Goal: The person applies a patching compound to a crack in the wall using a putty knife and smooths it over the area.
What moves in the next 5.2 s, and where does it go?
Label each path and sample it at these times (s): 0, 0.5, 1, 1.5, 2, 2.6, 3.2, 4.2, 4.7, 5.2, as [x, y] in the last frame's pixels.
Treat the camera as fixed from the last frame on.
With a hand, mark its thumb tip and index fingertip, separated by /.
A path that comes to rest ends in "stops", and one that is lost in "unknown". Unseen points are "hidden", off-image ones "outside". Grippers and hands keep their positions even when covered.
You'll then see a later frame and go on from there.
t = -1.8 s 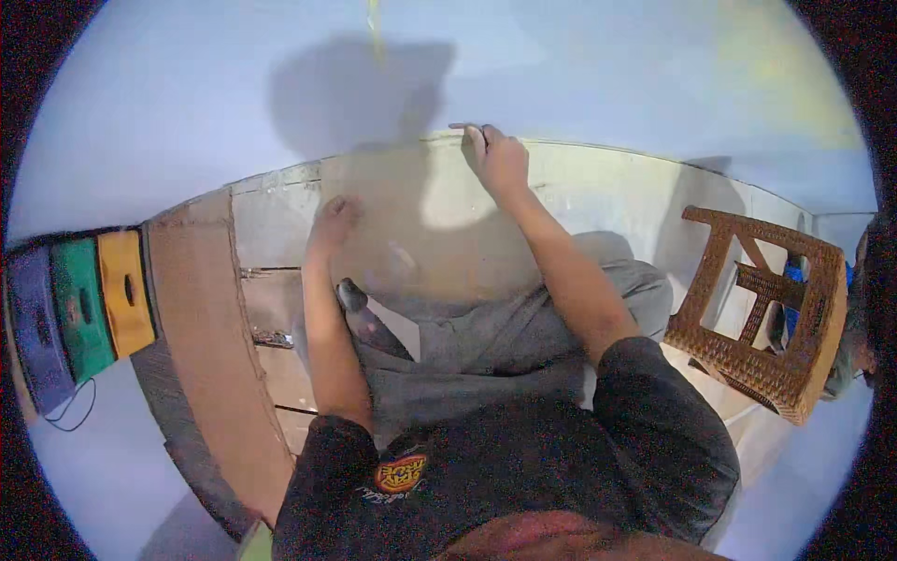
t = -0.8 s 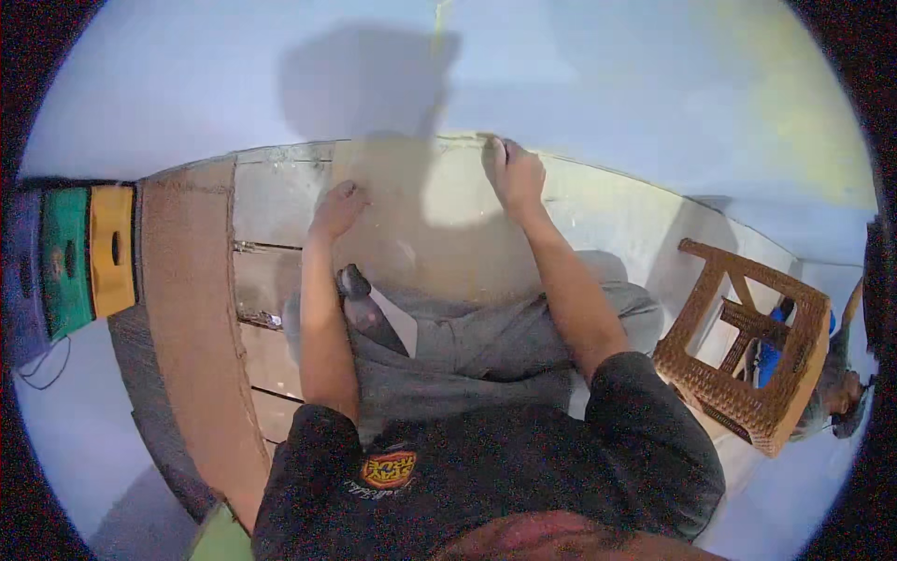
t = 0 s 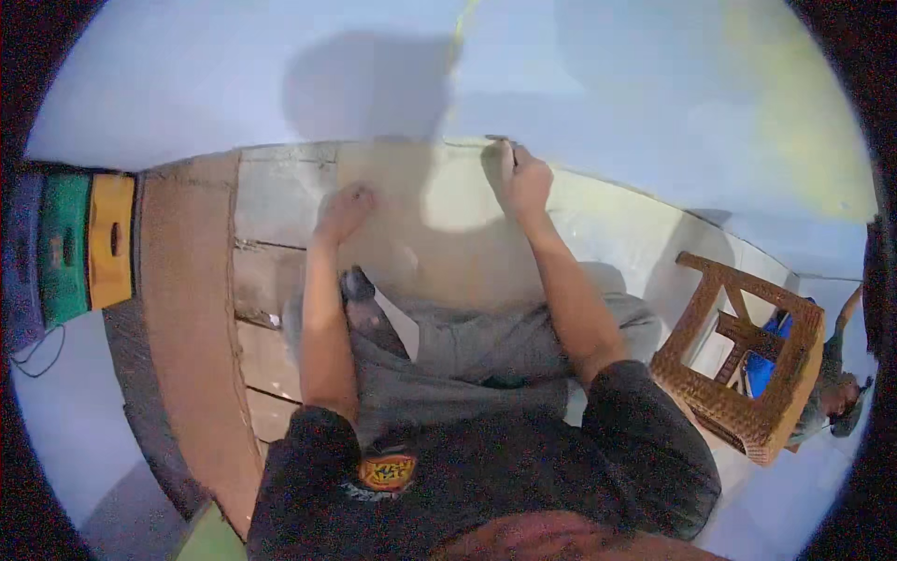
small narrow putty knife: [503, 139] [498, 138] [499, 137] [490, 136] [489, 140] [489, 133] [486, 142] [473, 137] [479, 139] [476, 133]
right hand: [503, 147]/[507, 150] [499, 147]/[500, 148] [504, 145]/[501, 145] [489, 143]/[489, 142] [492, 145]/[494, 145] [490, 144]/[494, 150] [491, 144]/[494, 150] [480, 144]/[482, 147] stops

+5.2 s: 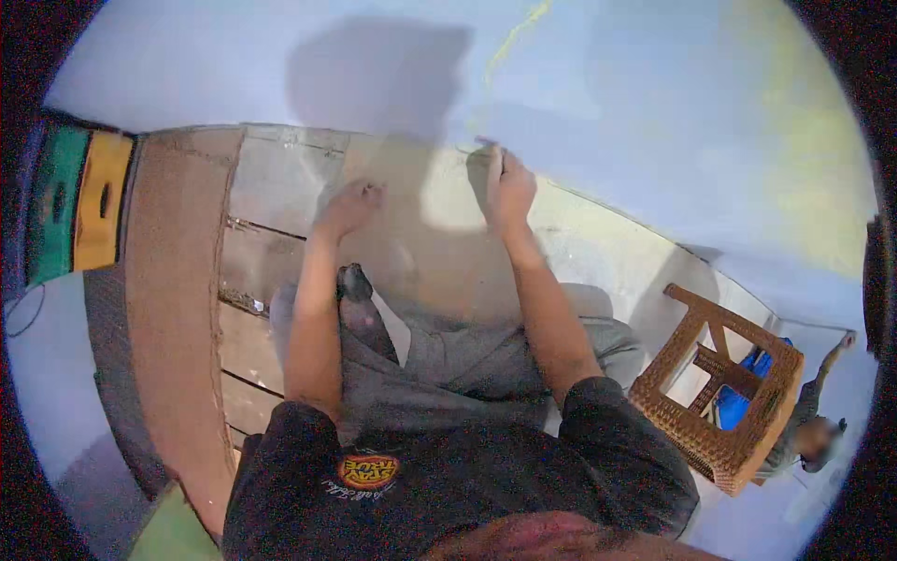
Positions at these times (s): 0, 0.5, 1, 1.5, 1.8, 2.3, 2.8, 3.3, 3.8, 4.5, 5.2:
small narrow putty knife: [492, 143] [501, 145] [516, 145] [523, 147] [522, 152] [522, 155] [526, 161] [521, 163] [519, 166] [517, 164] [510, 153]
right hand: [497, 151]/[500, 158] [504, 154]/[505, 160] [518, 153]/[518, 159] [524, 157]/[520, 155] [525, 158]/[524, 159] [532, 161]/[530, 160] [527, 164]/[525, 168] [525, 167]/[527, 178] [524, 167]/[525, 176] [520, 165]/[523, 166] [518, 158]/[517, 159]

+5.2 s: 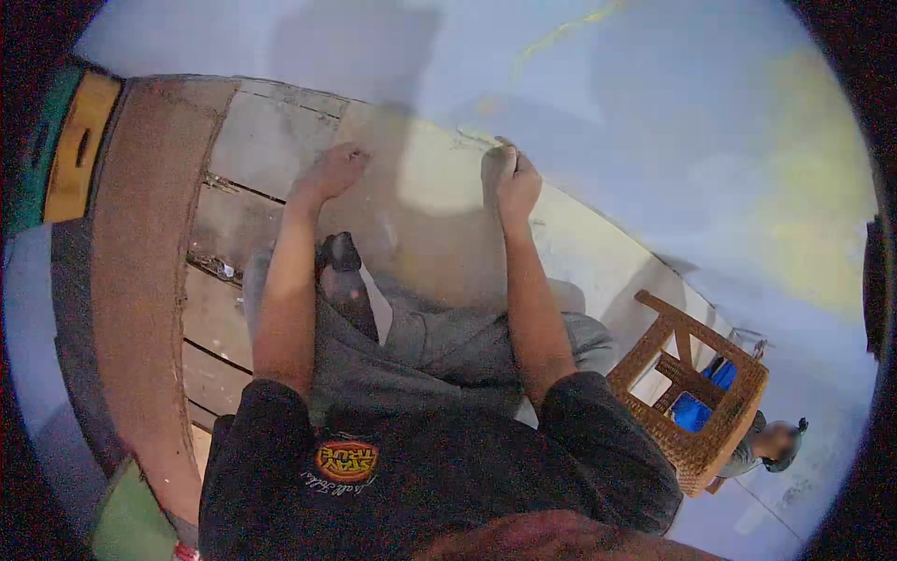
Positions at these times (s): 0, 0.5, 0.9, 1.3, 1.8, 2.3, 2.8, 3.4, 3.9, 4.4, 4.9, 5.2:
small narrow putty knife: [509, 144] [505, 146] [513, 137] [504, 141] [507, 135] [498, 136] [492, 227] [475, 225] [478, 217] [469, 215] [435, 260] [415, 257]
left hand: [370, 157]/[363, 153] [372, 161]/[365, 158] [371, 162]/[368, 154] [372, 164]/[371, 153] [373, 158]/[360, 154] [392, 155]/[384, 151] [488, 234]/[486, 224] [474, 233]/[469, 230] [484, 229]/[471, 228] [466, 205]/[464, 219] [384, 174]/[409, 197] [369, 167]/[405, 186]
right hand: [517, 149]/[513, 151] [515, 147]/[509, 147] [512, 148]/[510, 156] [508, 146]/[505, 147] [506, 143]/[502, 148] [506, 148]/[495, 161] [493, 246]/[501, 241] [510, 230]/[533, 206] [500, 222]/[498, 212] [470, 240]/[472, 226] [444, 266]/[449, 255] [420, 261]/[425, 269]

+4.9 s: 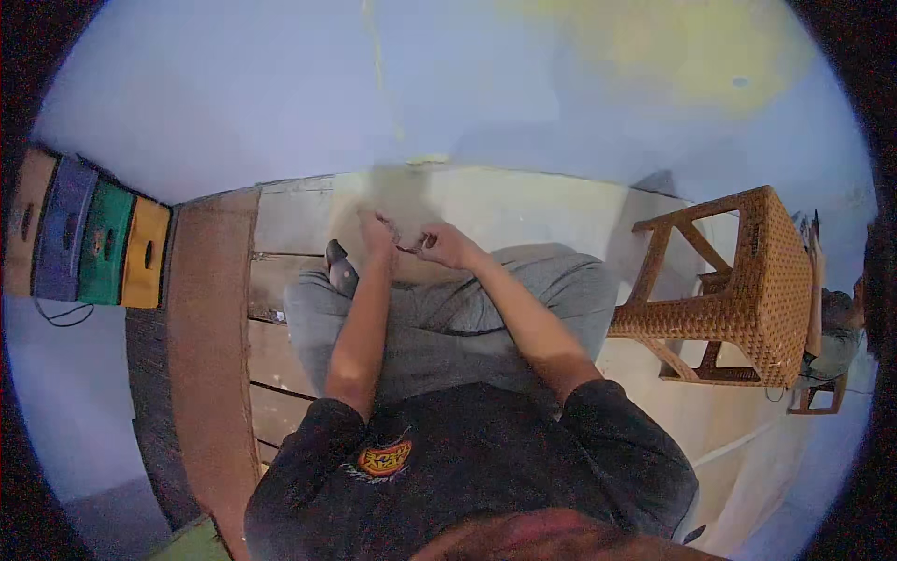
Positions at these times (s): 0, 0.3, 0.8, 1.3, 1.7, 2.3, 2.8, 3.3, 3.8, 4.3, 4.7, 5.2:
small narrow putty knife: [408, 250] [391, 250] [393, 237] [412, 170] [418, 166] [418, 165] [409, 164] stops
left hand: [356, 207]/[380, 217] [343, 205]/[371, 209] [345, 182]/[378, 191] [327, 179]/[339, 180] [341, 176]/[351, 180] [343, 176]/[354, 181] [348, 179]/[358, 186] [351, 182]/[359, 189] stops
right hand: [416, 251]/[418, 244] [393, 250]/[404, 260] [403, 240]/[405, 253] [403, 176]/[422, 181] [418, 170]/[429, 171] [416, 164]/[425, 169] [416, 161]/[407, 169] [421, 161]/[417, 163] stops

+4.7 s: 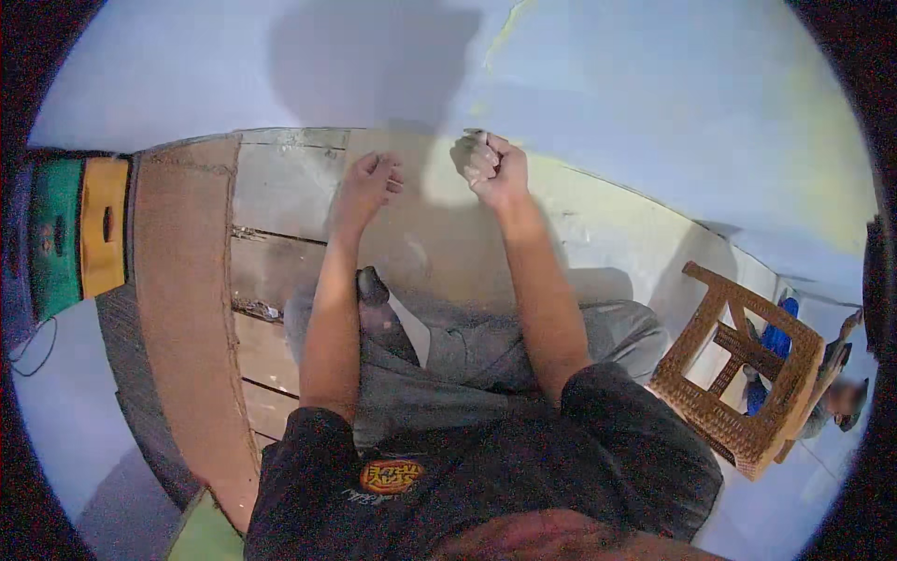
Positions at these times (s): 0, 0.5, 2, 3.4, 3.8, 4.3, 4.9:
small narrow putty knife: [479, 133] [483, 131] [487, 137] [488, 134] [499, 148] [521, 149] [527, 147]
left hand: [392, 156]/[401, 161] [392, 156]/[398, 164] [393, 161]/[399, 167] [393, 162]/[400, 168] [397, 161]/[402, 171] [404, 163]/[402, 167] [400, 173]/[403, 175]
right hand: [493, 139]/[492, 140] [491, 137]/[490, 137] [493, 137]/[488, 137] [496, 140]/[499, 144] [502, 148]/[505, 156] [517, 158]/[525, 148] [517, 145]/[529, 158]

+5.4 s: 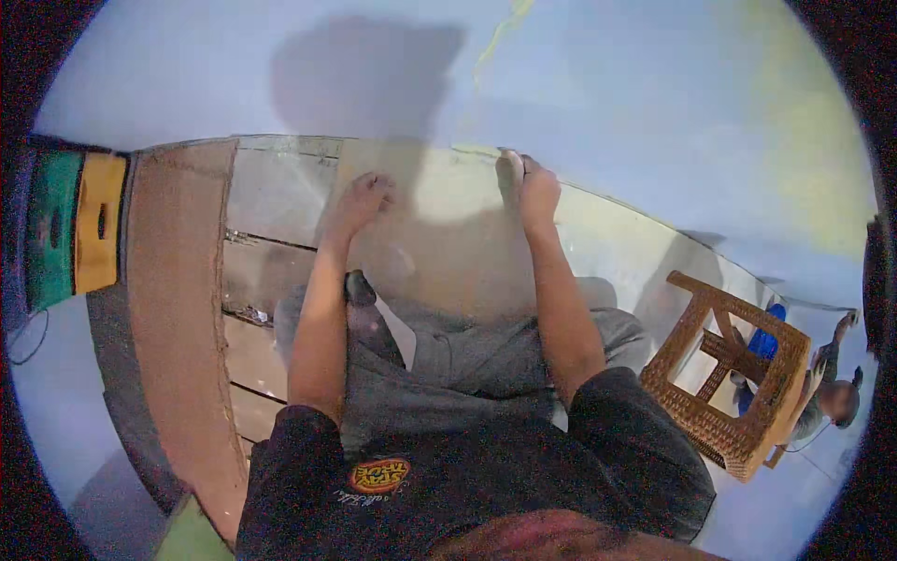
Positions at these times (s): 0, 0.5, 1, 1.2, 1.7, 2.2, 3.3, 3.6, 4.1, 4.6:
small narrow putty knife: [516, 154] [513, 155] [513, 156] [511, 156] [512, 151] [512, 150] [504, 153] [503, 149] [507, 149] [495, 152]
left hand: [382, 182]/[385, 181] [391, 181]/[392, 185] [390, 181]/[390, 185] [394, 181]/[392, 186] [392, 182]/[391, 186] [393, 190]/[390, 188] [393, 197]/[388, 185] [395, 191]/[390, 186] [396, 190]/[391, 190] [392, 203]/[391, 191]
right hand: [507, 155]/[514, 164] [512, 155]/[517, 163] [510, 156]/[514, 162] [513, 158]/[517, 163] [507, 154]/[512, 160] [504, 155]/[509, 160] [499, 153]/[506, 162] [499, 153]/[506, 162] [499, 152]/[508, 160] [488, 153]/[499, 167]

